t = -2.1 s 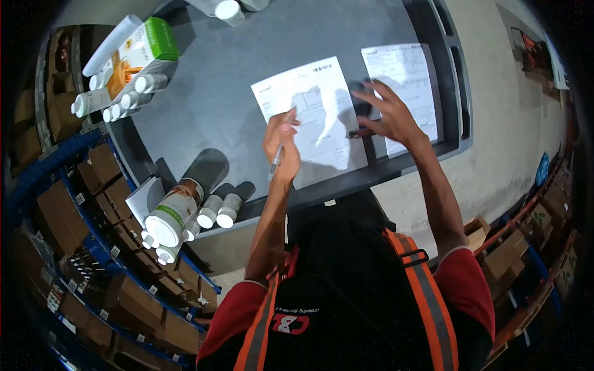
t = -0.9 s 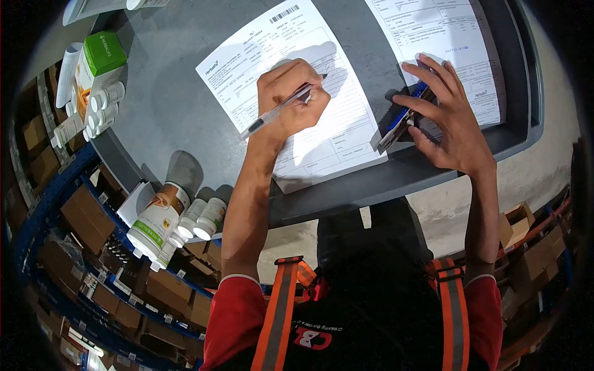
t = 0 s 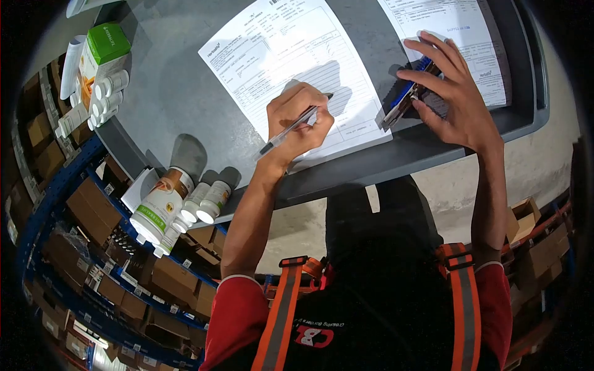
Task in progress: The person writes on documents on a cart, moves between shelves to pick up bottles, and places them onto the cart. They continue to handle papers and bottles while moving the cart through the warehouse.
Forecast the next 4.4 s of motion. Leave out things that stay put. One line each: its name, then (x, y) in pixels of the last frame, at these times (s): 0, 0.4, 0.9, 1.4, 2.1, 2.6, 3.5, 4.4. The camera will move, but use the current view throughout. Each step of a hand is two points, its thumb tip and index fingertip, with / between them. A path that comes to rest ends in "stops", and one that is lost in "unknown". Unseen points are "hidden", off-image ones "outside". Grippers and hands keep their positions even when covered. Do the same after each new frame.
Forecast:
ballpoint pen: (295, 125) (290, 127) (298, 119) (304, 93) (232, 91) (246, 100) (250, 101) (293, 110)
printed sheet with ruled lines: (297, 82) (297, 82) (297, 82) (310, 60) (417, 1) (419, 11) (421, 15) (422, 25)
left hand: (323, 107)/(323, 105) (321, 110)/(323, 107) (325, 102)/(325, 99) (310, 57)/(294, 32) (261, 66)/(261, 65) (271, 76)/(271, 73) (278, 77)/(276, 76) (319, 90)/(322, 88)
right hand: (423, 99)/(405, 79) (421, 99)/(406, 79) (421, 100)/(405, 79) (313, 13)/outside unknown

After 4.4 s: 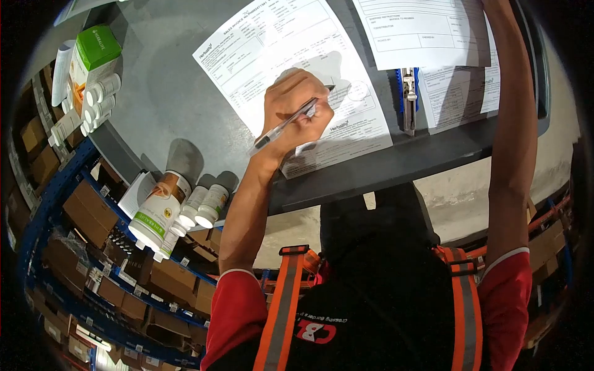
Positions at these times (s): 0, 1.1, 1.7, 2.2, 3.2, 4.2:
ballpoint pen: (292, 118) (246, 132) (258, 130) (255, 157) hidden hidden
printed sheet with ruled lines: (425, 28) (296, 86) (290, 84) (279, 91) hidden hidden
printed invoice sheet: (297, 83) (230, 55) hidden hidden hidden hidden
left hand: (320, 96)/(323, 95) (248, 109)/(215, 94) (255, 126)/(258, 102) (262, 135)/(233, 119) unknown

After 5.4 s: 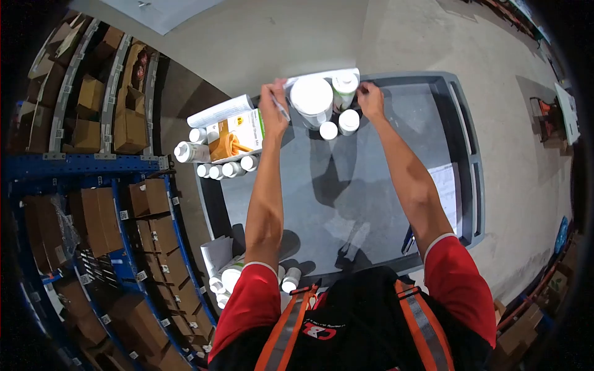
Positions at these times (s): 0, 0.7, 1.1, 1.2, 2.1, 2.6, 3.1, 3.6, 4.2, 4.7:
ballpoint pen: (279, 107) (326, 149) (430, 237) (434, 243) (404, 252) (358, 277) (367, 261) (379, 246) (421, 245) (422, 262)
blue utility knife: (408, 239) (408, 239) (408, 239) (422, 225) (397, 140) stops
printed sheet with ruled lines: (322, 75) (348, 79) hidden hidden hidden hidden hidden hidden hidden hidden
stamped invoice sheet: (444, 197) (444, 197) (444, 197) (435, 207) (400, 215) (360, 232) (375, 221) (387, 256) hidden hidden
printed sheet with ruled lines: hidden hidden hidden hidden (447, 214) (440, 214) (431, 226) (393, 222) (435, 209) (436, 209)
left hand: (278, 84)/(278, 88) (338, 122)/(317, 131) (412, 226)/(404, 220) (421, 239)/(415, 231) (381, 227)/(377, 236) (344, 249)/(334, 261) (355, 230)/(346, 239) (370, 221)/(360, 230) (410, 225)/(400, 229) (404, 250)/(402, 245)
right hand: (355, 89)/(358, 85) (454, 218)/(456, 211) (435, 194)/(430, 167) (435, 194)/(429, 166) (426, 177)/(424, 161) (424, 192)/(414, 175) (416, 191)/(415, 184) (383, 183)/(381, 169) (441, 166)/(436, 160) (453, 169)/(445, 164)

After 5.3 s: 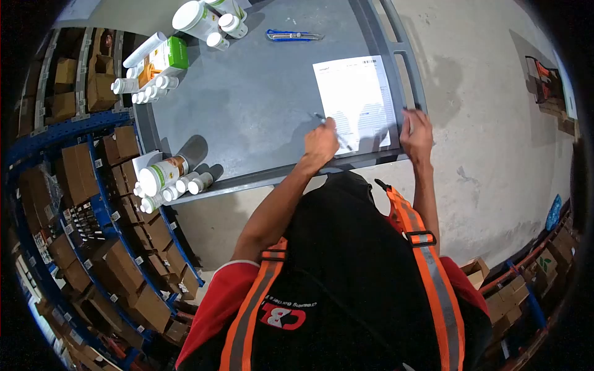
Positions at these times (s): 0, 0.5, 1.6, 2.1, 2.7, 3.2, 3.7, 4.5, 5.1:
ballpoint pen: (334, 133) (351, 114) stops
white canister with green label: hidden hidden hidden hidden hidden hidden (71, 186) (81, 199) (156, 108)
large white canister: hidden hidden hidden hidden hidden (77, 154) (77, 159) (72, 199) (168, 137)
left hand: (330, 136)/(331, 125) (256, 216)/(252, 201) (94, 227)/(95, 225) (79, 191)/(80, 192) (76, 198)/(78, 200) (76, 171)/(75, 169) (70, 188)/(64, 183) (83, 211)/(69, 204) (160, 125)/(147, 104)
right hand: (408, 119)/(404, 112) (253, 189)/(248, 186) (71, 206)/(71, 203) (73, 175)/(74, 173) (70, 160)/(71, 162) (72, 154)/(71, 157) (74, 160)/(69, 160) (72, 211)/(59, 203) (157, 158)/(159, 147)

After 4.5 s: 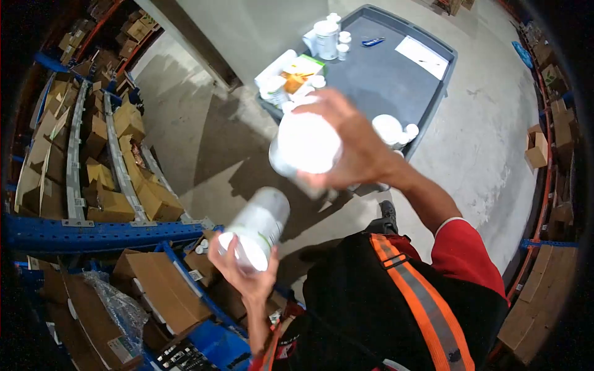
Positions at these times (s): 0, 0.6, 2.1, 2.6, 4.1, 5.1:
white canister with green label: (255, 232) (357, 67) stops
large white canister: (304, 146) (386, 74) (381, 89) stops
white bottle with green label: hidden hidden hidden hidden outside (422, 369)
white bottle with green label: hidden hidden hidden hidden outside (434, 362)
left hand: (272, 250)/(234, 236) (370, 74)/(358, 55) (453, 94)/(445, 92) (467, 154)/(462, 157) (384, 370)/(384, 370) (428, 367)/(428, 369)
right hand: (307, 175)/(294, 113) (393, 83)/(396, 66) (429, 62)/(419, 55) (448, 99)/(444, 96) outside (443, 357)/(440, 358)

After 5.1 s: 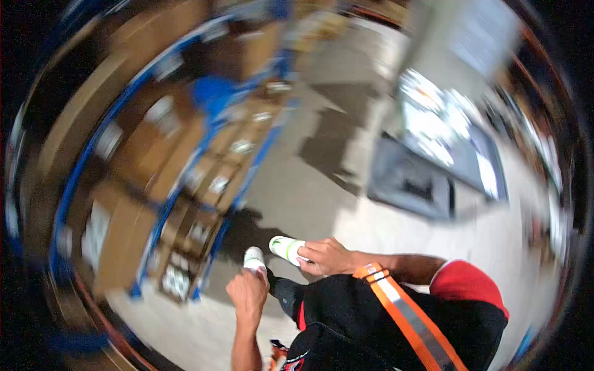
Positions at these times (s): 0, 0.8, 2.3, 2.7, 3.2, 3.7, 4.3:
white bottle with green label: (254, 262) (485, 160) hidden hidden hidden hidden hidden
white bottle with green label: (290, 249) (500, 178) hidden hidden hidden hidden hidden
white bottle with green label: hidden hidden hidden hidden (183, 291) (181, 289) (385, 226)
white bottle with green label: hidden hidden hidden hidden (177, 280) (175, 279) (446, 207)
left hand: (259, 271)/(251, 279) (490, 153)/(485, 150) (431, 249)/(428, 259) (313, 317)/(317, 317) (185, 286)/(186, 287) (186, 284)/(188, 286) (378, 234)/(367, 244)
right hand: (300, 262)/(300, 254) (500, 179)/(502, 180) (434, 198)/(434, 196) (280, 276)/(279, 271) (181, 282)/(175, 278) (181, 277)/(180, 273) (451, 205)/(455, 201)

